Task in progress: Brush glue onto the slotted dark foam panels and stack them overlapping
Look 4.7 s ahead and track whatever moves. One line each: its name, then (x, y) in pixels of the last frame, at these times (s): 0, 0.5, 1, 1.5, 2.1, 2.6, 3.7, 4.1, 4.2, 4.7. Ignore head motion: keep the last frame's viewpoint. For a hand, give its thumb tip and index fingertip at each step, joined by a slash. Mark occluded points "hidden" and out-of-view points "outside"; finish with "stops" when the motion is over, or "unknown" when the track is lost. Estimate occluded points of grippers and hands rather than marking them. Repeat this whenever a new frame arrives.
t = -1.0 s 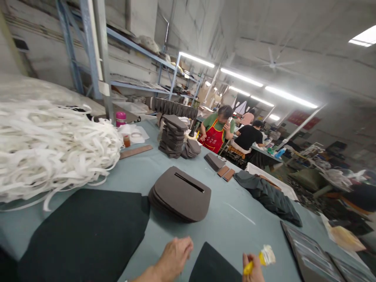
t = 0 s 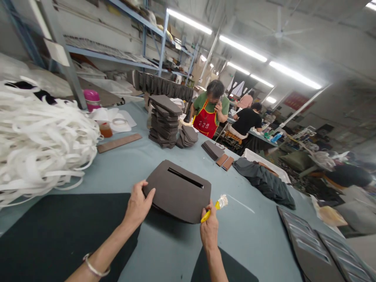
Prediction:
yellow-handled glue brush: (215, 208) (222, 205) (164, 172) (187, 165) (223, 232) (153, 209) (185, 177) (181, 171) (181, 171) (225, 201)
left hand: (152, 190)/(146, 184) (153, 191)/(147, 184) (176, 218)/(178, 206) (176, 215)/(179, 205) (178, 218)/(180, 206) (154, 171)/(156, 175) (170, 196)/(173, 188) (170, 196)/(173, 188) (171, 196)/(173, 188) (176, 193)/(177, 190)
right hand: (204, 209)/(205, 209) (210, 204)/(212, 202) (163, 170)/(165, 171) (191, 163)/(190, 167) (226, 221)/(225, 232) (152, 211)/(152, 208) (189, 175)/(186, 177) (184, 170)/(181, 171) (183, 169)/(180, 171) (223, 199)/(221, 195)

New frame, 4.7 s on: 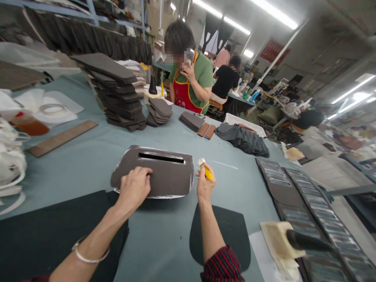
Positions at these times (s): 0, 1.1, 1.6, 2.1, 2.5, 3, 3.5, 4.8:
yellow-handled glue brush: (206, 170) (206, 188) (197, 189) (246, 258) (266, 267) (260, 246) stops
slotted dark foam panel: (154, 172) (155, 173) (146, 185) (179, 230) (220, 255) (223, 243) stops
left hand: (150, 178)/(153, 174) (194, 173)/(188, 174) (137, 182)/(145, 163) unknown
right hand: (203, 169)/(202, 165) (201, 188)/(197, 183) (191, 192)/(188, 187) (231, 249)/(238, 250) (258, 264)/(257, 264) (255, 249)/(252, 246) stops

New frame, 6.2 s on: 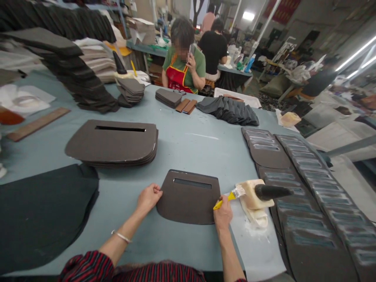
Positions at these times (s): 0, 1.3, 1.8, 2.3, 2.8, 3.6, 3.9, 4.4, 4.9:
yellow-handled glue brush: (228, 198) (219, 191) (219, 192) (219, 191) (216, 206) (209, 196) (209, 197) (188, 204) (158, 213)
left hand: (161, 191)/(160, 191) (173, 186)/(171, 177) (181, 190)/(177, 176) (195, 197)/(194, 180) (179, 219)/(181, 198) (149, 194)/(155, 193) (80, 205)/(70, 198) unknown
right hand: (221, 202)/(220, 199) (215, 199)/(212, 193) (214, 198)/(211, 192) (214, 198)/(211, 191) (205, 209)/(207, 207) (196, 202)/(200, 200) (193, 203)/(200, 201) unknown

